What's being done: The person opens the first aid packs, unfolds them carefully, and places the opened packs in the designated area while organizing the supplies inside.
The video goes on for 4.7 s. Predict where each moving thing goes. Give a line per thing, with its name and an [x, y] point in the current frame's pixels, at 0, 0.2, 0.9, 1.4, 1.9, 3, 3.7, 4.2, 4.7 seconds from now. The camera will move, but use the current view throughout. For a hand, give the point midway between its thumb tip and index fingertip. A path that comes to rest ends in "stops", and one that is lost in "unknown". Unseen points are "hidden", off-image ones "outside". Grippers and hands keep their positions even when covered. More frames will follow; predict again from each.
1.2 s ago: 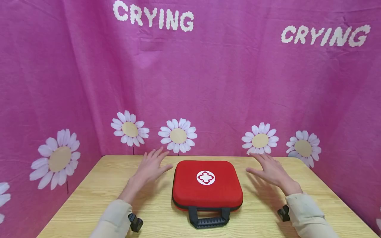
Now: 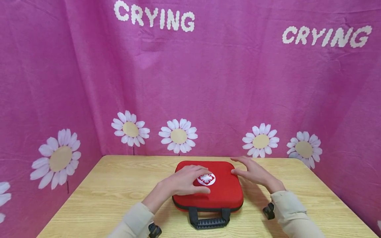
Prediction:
red first aid kit: [208, 185] [208, 185] [206, 183] [203, 181] [201, 181] [199, 180] stops
left hand: [212, 179] [214, 183] [207, 187] [194, 182] [211, 184] [205, 182] [204, 183] [202, 184] [201, 184]
right hand: [232, 163] [231, 165] [232, 169] [232, 174] [229, 174] [232, 174] [229, 173] [230, 177] [233, 178]

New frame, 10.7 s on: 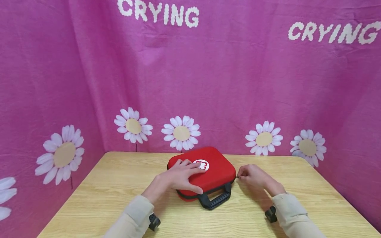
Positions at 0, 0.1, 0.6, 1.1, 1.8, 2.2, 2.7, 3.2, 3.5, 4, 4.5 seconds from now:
right hand: [239, 176] [240, 175] [240, 175] [240, 177] [240, 175] [237, 177] [234, 178] stops

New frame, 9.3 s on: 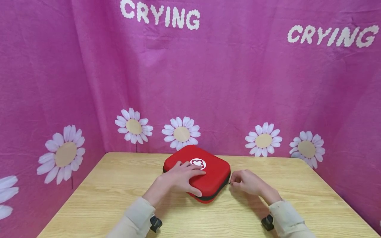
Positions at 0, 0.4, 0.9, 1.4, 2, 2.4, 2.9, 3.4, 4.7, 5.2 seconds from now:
left hand: [205, 181] [207, 180] [210, 178] [199, 175] [202, 173] [203, 172] [199, 178] [198, 181] [188, 162] [190, 165]
right hand: [232, 182] [233, 181] [232, 183] [234, 179] [236, 183] [235, 184] [240, 176] [238, 180] [220, 172] [221, 170]

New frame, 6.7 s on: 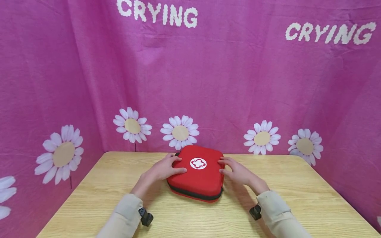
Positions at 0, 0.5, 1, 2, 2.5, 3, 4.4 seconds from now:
left hand: [187, 163] [187, 165] [185, 159] [180, 167] [180, 174] stops
right hand: [220, 164] [219, 159] [218, 164] [198, 175] [197, 181] [198, 179] [203, 170]

